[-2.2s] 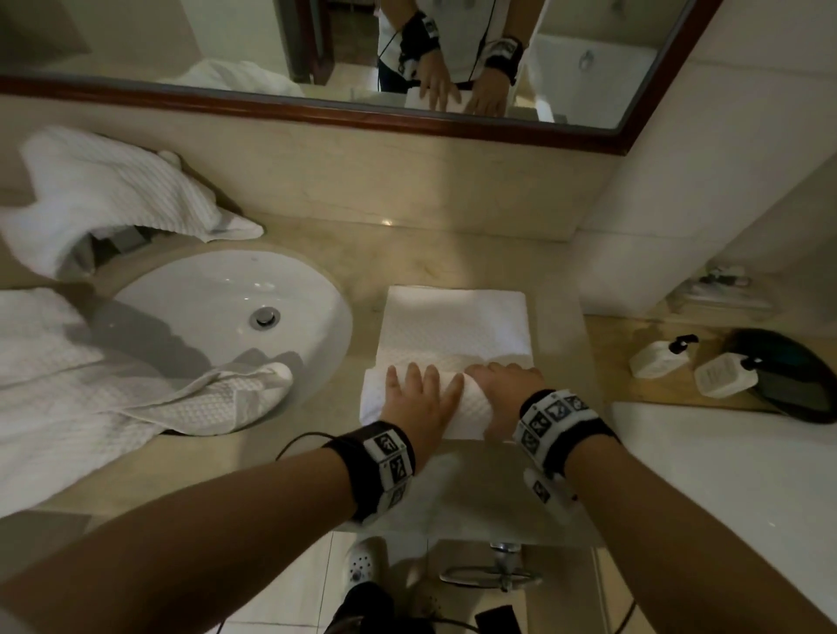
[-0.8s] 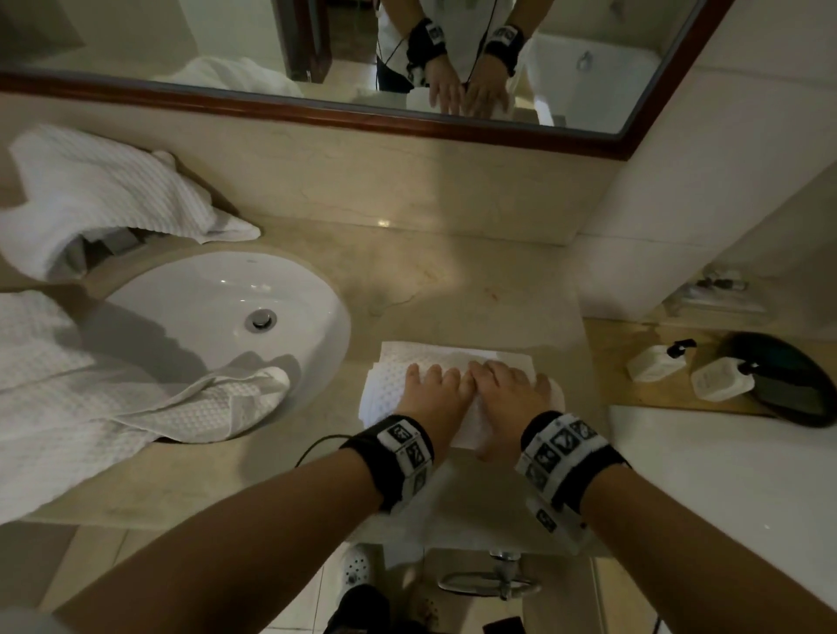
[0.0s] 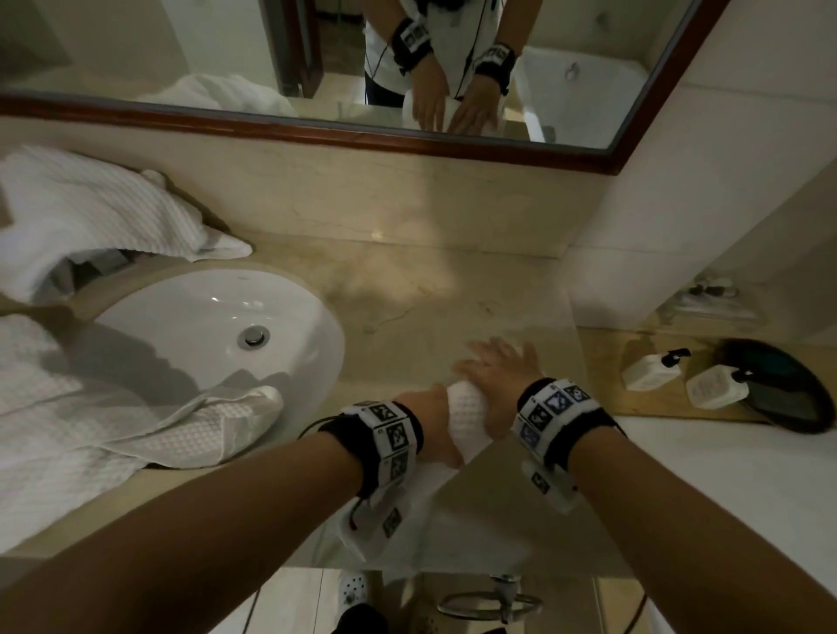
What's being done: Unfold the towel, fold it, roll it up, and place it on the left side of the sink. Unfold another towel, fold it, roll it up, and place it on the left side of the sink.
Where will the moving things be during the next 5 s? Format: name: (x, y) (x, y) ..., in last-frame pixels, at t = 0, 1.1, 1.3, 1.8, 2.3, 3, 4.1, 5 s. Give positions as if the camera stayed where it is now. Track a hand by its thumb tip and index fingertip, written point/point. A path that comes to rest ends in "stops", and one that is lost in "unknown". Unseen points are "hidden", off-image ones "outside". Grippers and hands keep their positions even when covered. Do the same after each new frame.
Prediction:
white waffle towel (first): (464, 416) (365, 374) (231, 359) outside outside outside outside outside
white waffle towel (second): (94, 213) (94, 213) (94, 213) (94, 213) (94, 213) (94, 213) (94, 213) (142, 233)
left hand: (466, 445)/(453, 395) (371, 428)/(344, 366) (230, 412)/(195, 366) outside outside outside outside (51, 249)/(47, 247)
right hand: (491, 426)/(454, 365) (361, 391)/(374, 356) (204, 385)/(251, 356) outside outside outside outside (57, 216)/(134, 185)

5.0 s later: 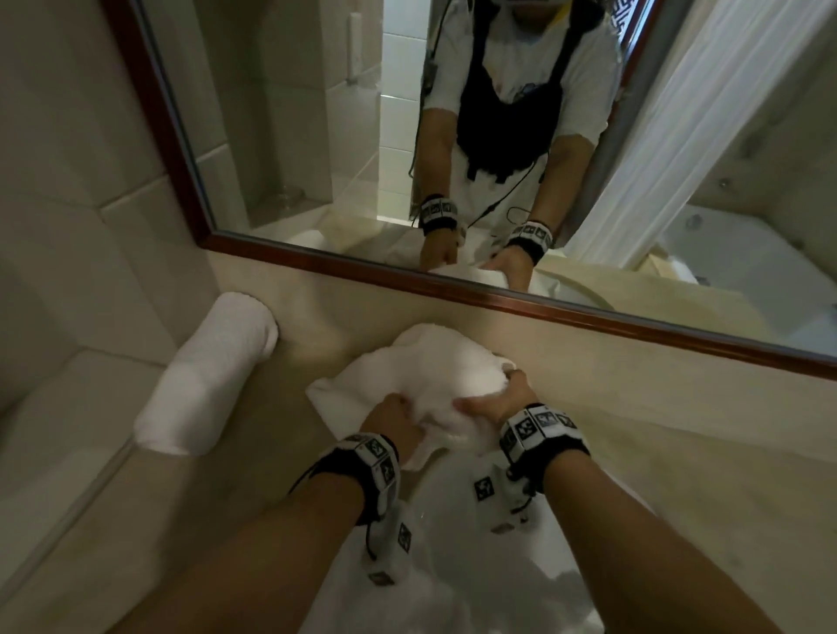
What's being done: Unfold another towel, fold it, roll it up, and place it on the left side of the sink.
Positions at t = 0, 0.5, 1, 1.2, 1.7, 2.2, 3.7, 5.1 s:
white waffle towel (second): (425, 382) (454, 325) (641, 347) (795, 381) outside (741, 583) outside outside
left hand: (425, 424)/(404, 413) (470, 371)/(456, 374) (783, 484)/(778, 469) outside outside outside outside outside/(830, 589)
right hand: (455, 398)/(499, 363) (494, 358)/(498, 321) outside outside outside outside outside outside

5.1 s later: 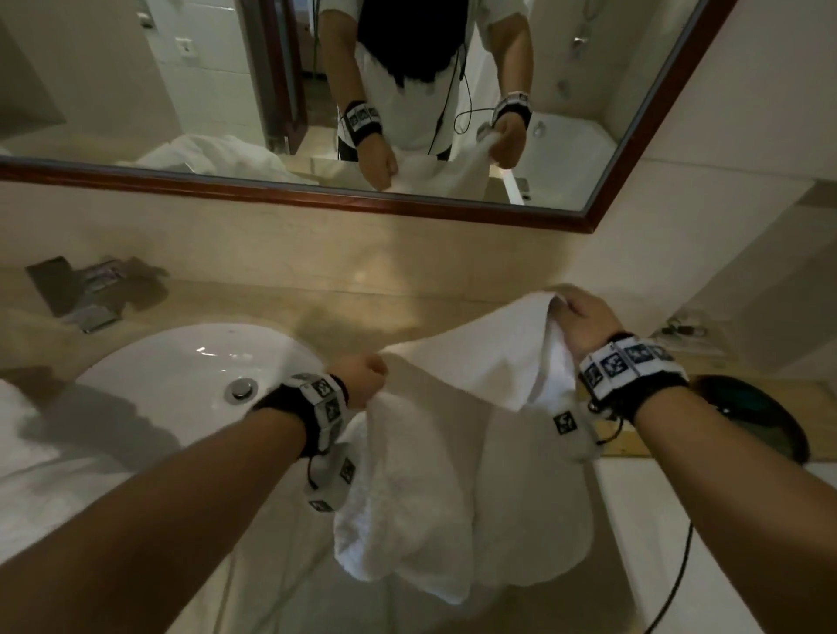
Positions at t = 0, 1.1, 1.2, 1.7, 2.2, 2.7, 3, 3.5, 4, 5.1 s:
white waffle towel (second): (464, 451) (441, 434) (442, 419) (429, 451) (450, 466) (442, 420) (447, 421) (437, 418) (453, 409) (449, 447)
left hand: (377, 379)/(385, 380) (401, 473)/(407, 454) (382, 479)/(387, 463) (403, 440)/(407, 410) (392, 394)/(397, 373) (353, 300)/(340, 276) (392, 442)/(373, 432) (326, 368)/(324, 361) (450, 544)/(442, 477) (380, 538)/(386, 494)
right hand: (549, 295)/(537, 300) (525, 349)/(534, 330) (558, 282)/(562, 267) (476, 416)/(482, 409) (524, 400)/(554, 374) (536, 348)/(564, 354) (526, 408)/(546, 408) (565, 387)/(587, 396) (500, 490)/(510, 464) (476, 580)/(489, 538)

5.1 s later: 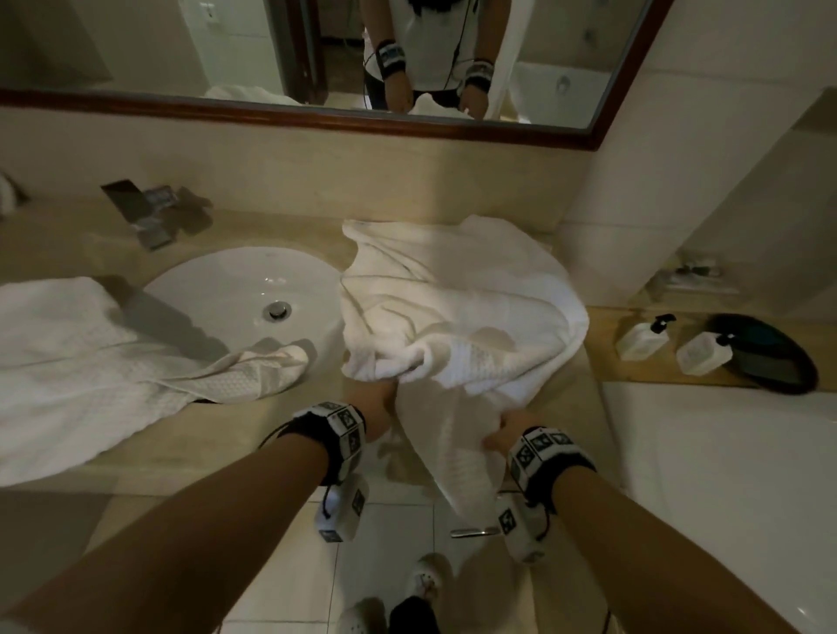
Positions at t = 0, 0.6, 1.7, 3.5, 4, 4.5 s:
white waffle towel (second): (458, 333) (459, 331) (460, 370) (450, 351) (457, 332) (460, 325)
left hand: (398, 400)/(404, 371) (424, 412)/(424, 421) (360, 445)/(368, 383) (405, 311)/(402, 281) (370, 261)/(360, 256) (388, 252)/(379, 230)
right hand: (480, 437)/(493, 413) (479, 399)/(493, 382) (525, 457)/(557, 430) (534, 296)/(536, 302) unknown

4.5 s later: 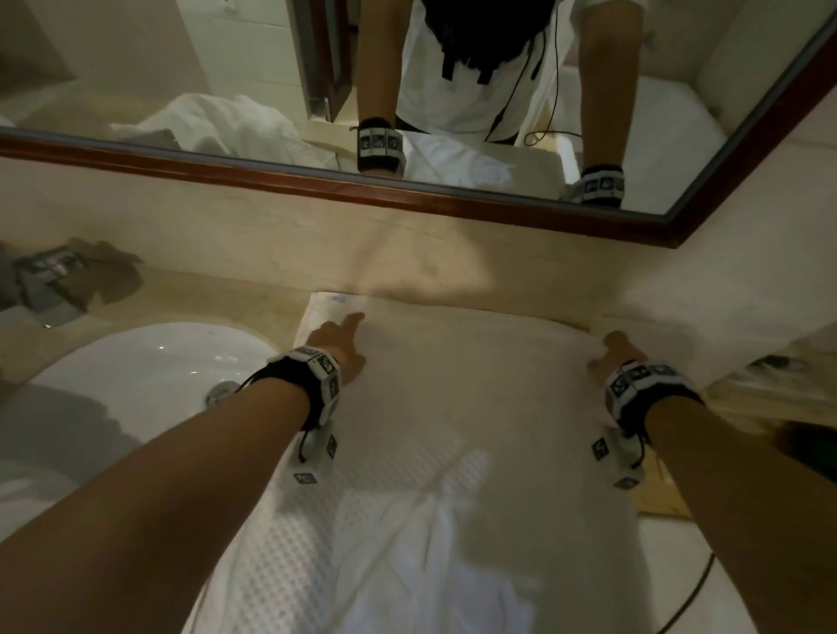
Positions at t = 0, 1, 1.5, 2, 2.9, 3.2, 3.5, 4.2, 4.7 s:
white waffle towel (second): (451, 464) (417, 623) outside outside outside (410, 624) (414, 607) stops
left hand: (362, 350)/(356, 313) outside/(255, 627) outside outside outside outside outside outside outside
right hand: (597, 366)/(617, 345) outside/(366, 626) outside outside outside outside outside outside outside

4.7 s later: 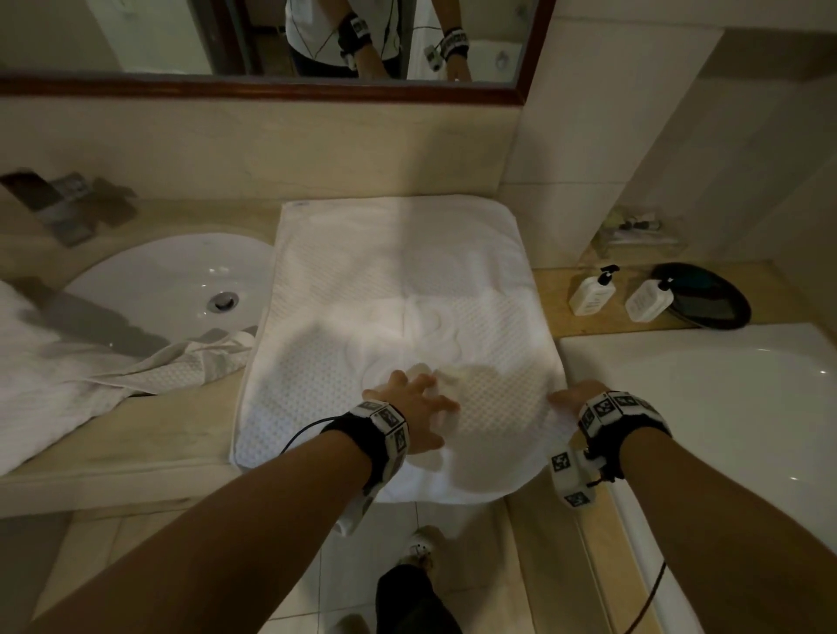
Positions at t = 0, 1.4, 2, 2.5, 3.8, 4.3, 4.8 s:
white waffle towel (second): (403, 342) (349, 373) (379, 344) (372, 314) (382, 287) (384, 299) (379, 329)
left hand: (446, 442)/(460, 401) (279, 395)/(279, 402) (315, 331)/(305, 318) (367, 299)/(348, 266) (323, 197)/(311, 200) (332, 211)/(310, 186) (326, 268)/(310, 244)
right hand: (548, 398)/(559, 409) (375, 409)/(378, 365) (417, 309)/(432, 290) (393, 238)/(406, 244) (415, 197)/(426, 202) (414, 223)/(430, 203) (396, 281)/(396, 282)

